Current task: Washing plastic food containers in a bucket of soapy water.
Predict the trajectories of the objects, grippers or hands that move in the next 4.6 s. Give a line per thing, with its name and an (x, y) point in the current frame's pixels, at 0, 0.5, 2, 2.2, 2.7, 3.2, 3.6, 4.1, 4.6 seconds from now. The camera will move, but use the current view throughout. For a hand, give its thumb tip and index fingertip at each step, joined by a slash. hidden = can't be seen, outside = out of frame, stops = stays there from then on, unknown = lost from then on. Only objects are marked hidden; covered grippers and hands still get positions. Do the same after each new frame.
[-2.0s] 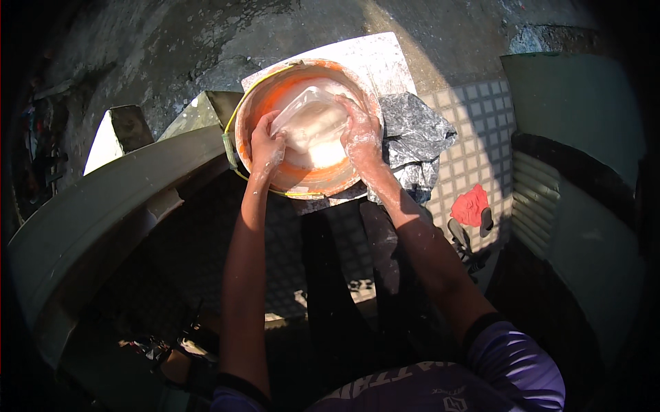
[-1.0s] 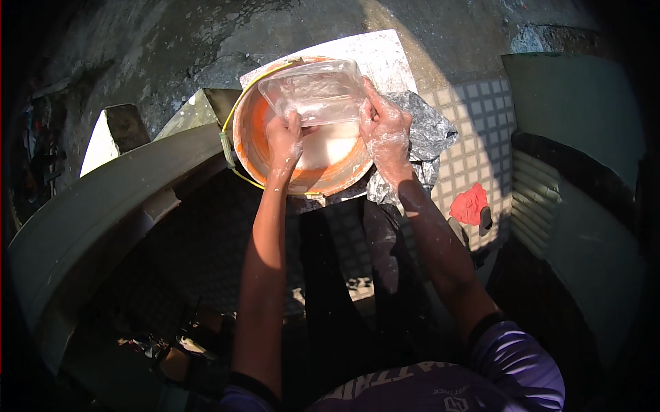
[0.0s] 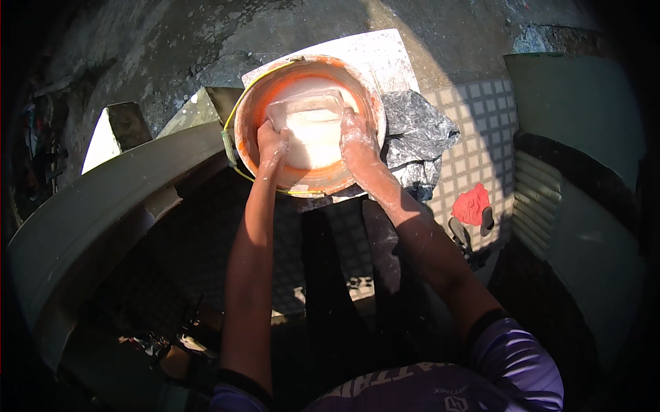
clear rectangular plastic food container: (307, 115) (307, 113) (313, 110) (315, 112) (321, 116) (312, 127) (316, 171) (304, 240) (301, 190)
left hand: (283, 125)/(281, 122) (283, 121)/(279, 120) (281, 120)/(282, 120) (284, 121)/(282, 122) (279, 122)/(275, 119) (265, 137)/(262, 136) (267, 186)/(268, 181) (265, 242)/(264, 236) (252, 196)/(251, 189)
right hand: (346, 124)/(346, 116) (346, 122)/(346, 124) (347, 114)/(349, 116) (352, 115)/(355, 122) (366, 121)/(370, 120) (361, 127)/(365, 126) (365, 175)/(369, 168) (340, 249)/(343, 241) (357, 199)/(365, 186)

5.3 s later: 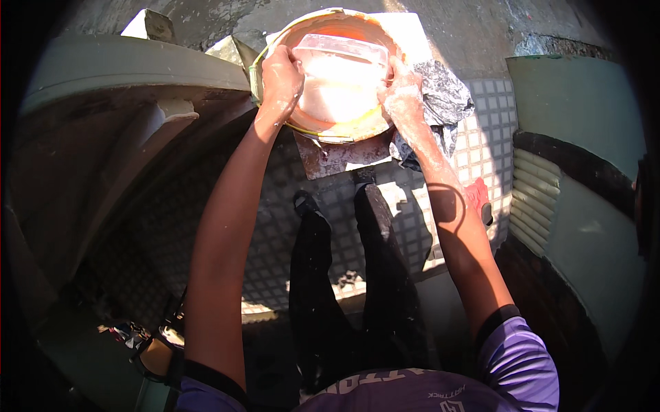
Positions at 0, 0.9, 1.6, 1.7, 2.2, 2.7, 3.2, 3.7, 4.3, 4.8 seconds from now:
clear rectangular plastic food container: (340, 70) (345, 89) (316, 174) (315, 180) (313, 169) (304, 171) (309, 169) (304, 171) (324, 165) (323, 166)
red and white plastic pouch: (349, 156) (349, 156) (349, 156) (349, 156) (349, 156) (349, 156) (354, 151) (358, 165) (359, 135) (324, 65)
left hand: (298, 60)/(292, 60) (296, 79)/(297, 84) (271, 163)/(274, 157) (274, 168)/(276, 162) (287, 146)/(289, 141) (283, 145)/(287, 139) (283, 144)/(288, 139) (292, 143)/(296, 137) (303, 136)/(300, 133) (268, 124)/(265, 114)
right hand: (384, 80)/(386, 72) (393, 103)/(393, 95) (357, 190)/(364, 181) (351, 197)/(357, 189) (331, 193)/(337, 190) (349, 174)/(351, 170) (338, 162)/(351, 161) (374, 179)/(384, 179) (384, 168)/(400, 153) (341, 90)/(340, 84)

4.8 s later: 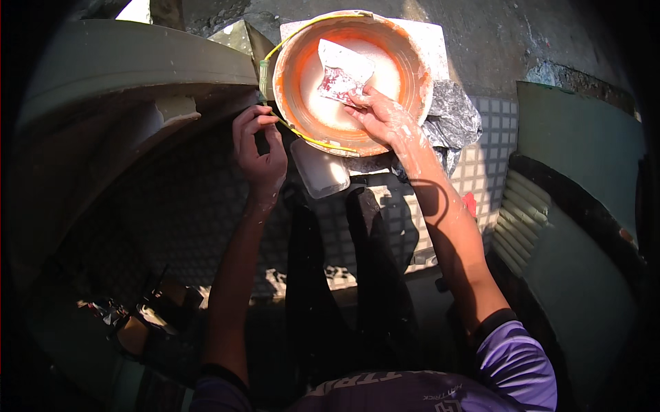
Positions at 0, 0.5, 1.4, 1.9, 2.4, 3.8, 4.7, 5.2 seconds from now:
red and white plastic pouch: (343, 74) (338, 87) (345, 100) (321, 94) hidden hidden hidden hidden
left hand: (272, 127)/(271, 116) (335, 88)/(327, 70) (332, 93)/(320, 81) (320, 75)/(330, 74) (309, 53)/(329, 54) (335, 52)/(349, 65) (317, 40)/(349, 57) (321, 51)/(338, 72)
right hand: (351, 96)/(350, 88) (342, 98)/(359, 72) (345, 90)/(356, 84) (323, 85)/(323, 84) (319, 59)/(324, 59) (352, 60)/(335, 69) (325, 64)/(336, 87) (330, 85)/(343, 78)

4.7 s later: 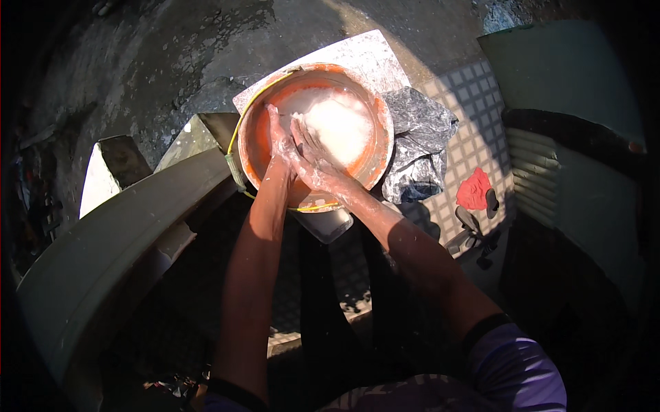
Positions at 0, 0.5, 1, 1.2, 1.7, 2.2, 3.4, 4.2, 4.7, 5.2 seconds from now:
red and white plastic pouch: hidden hidden (342, 139) (337, 133) (322, 148) (323, 138) (314, 125) (353, 128) (323, 140) (313, 135)
left hand: (278, 103)/(314, 104) (289, 105)/(314, 116) (282, 111)/(315, 113) (286, 111)/(311, 110) (313, 121)/(312, 122) (306, 114)/(312, 117) (288, 107)/(313, 111) (357, 117)/(343, 111) (311, 121)/(312, 129) (278, 120)/(294, 124)
right hand: (296, 121)/(316, 133) (307, 142)/(318, 125) (298, 147)/(302, 122) (294, 148)/(295, 125) (330, 120)/(335, 122) (330, 130)/(339, 114) (315, 123)/(314, 130) (357, 117)/(372, 120) (329, 121)/(335, 120) (321, 124)/(335, 112)

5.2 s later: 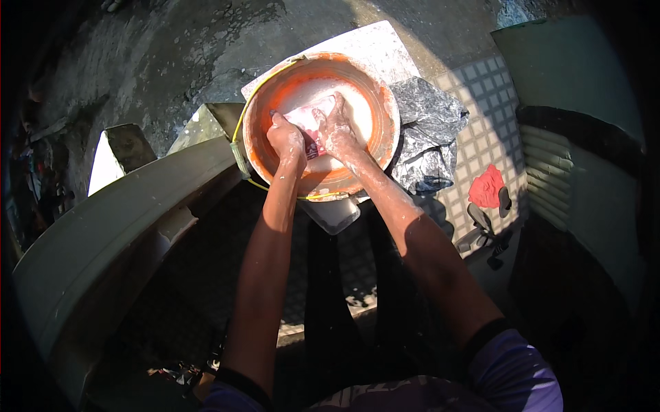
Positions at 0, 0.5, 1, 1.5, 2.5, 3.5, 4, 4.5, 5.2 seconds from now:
red and white plastic pouch: (311, 127) (279, 130) (321, 126) (305, 131) (313, 120) (322, 116) (330, 124) (330, 129) (312, 129)
left hand: (276, 112)/(292, 116) (257, 116)/(291, 109) (297, 105)/(332, 103) (285, 102)/(316, 94) (282, 102)/(321, 98) (320, 101)/(323, 99) (309, 109)/(315, 114) (309, 117)/(315, 128) (306, 119)/(300, 118)
right hand: (320, 116)/(334, 104) (284, 137)/(284, 121) (316, 125)/(320, 110) (301, 143)/(301, 127) (311, 109)/(319, 108) (313, 126)/(308, 108) (336, 109)/(343, 97) (340, 105)/(349, 109) (314, 127)/(318, 117)

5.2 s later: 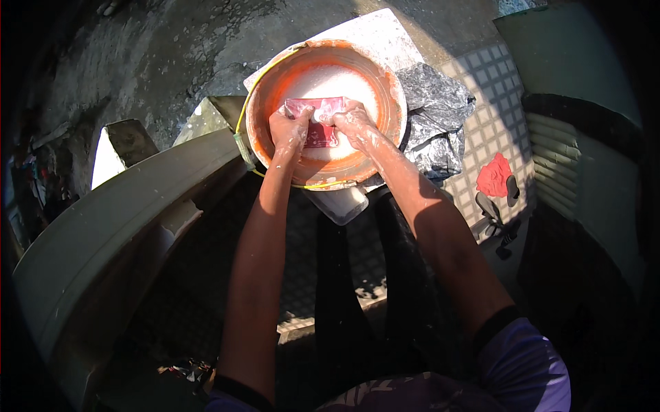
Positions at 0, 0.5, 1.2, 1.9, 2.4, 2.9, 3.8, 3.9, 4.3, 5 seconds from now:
red and white plastic pouch: (318, 119) (314, 130) (322, 121) (331, 128) (331, 122) (334, 132) (319, 121) (330, 117) (337, 103) (336, 112)
left hand: (311, 109)/(305, 109) (293, 118)/(298, 119) (298, 96)/(290, 103) (310, 107)/(313, 114) (312, 104)/(313, 106) (328, 116)/(314, 119) (318, 103)/(321, 109) (313, 106)/(314, 112) (311, 99)/(317, 101) (309, 95)/(310, 98)
right hand: (319, 117)/(323, 107) (318, 113)/(334, 107) (321, 105)/(333, 93) (327, 103)/(344, 91) (321, 98)/(336, 85) (322, 107)/(328, 94) (333, 123)/(326, 118) (333, 123)/(329, 113) (322, 133)/(318, 109) (329, 120)/(325, 122)

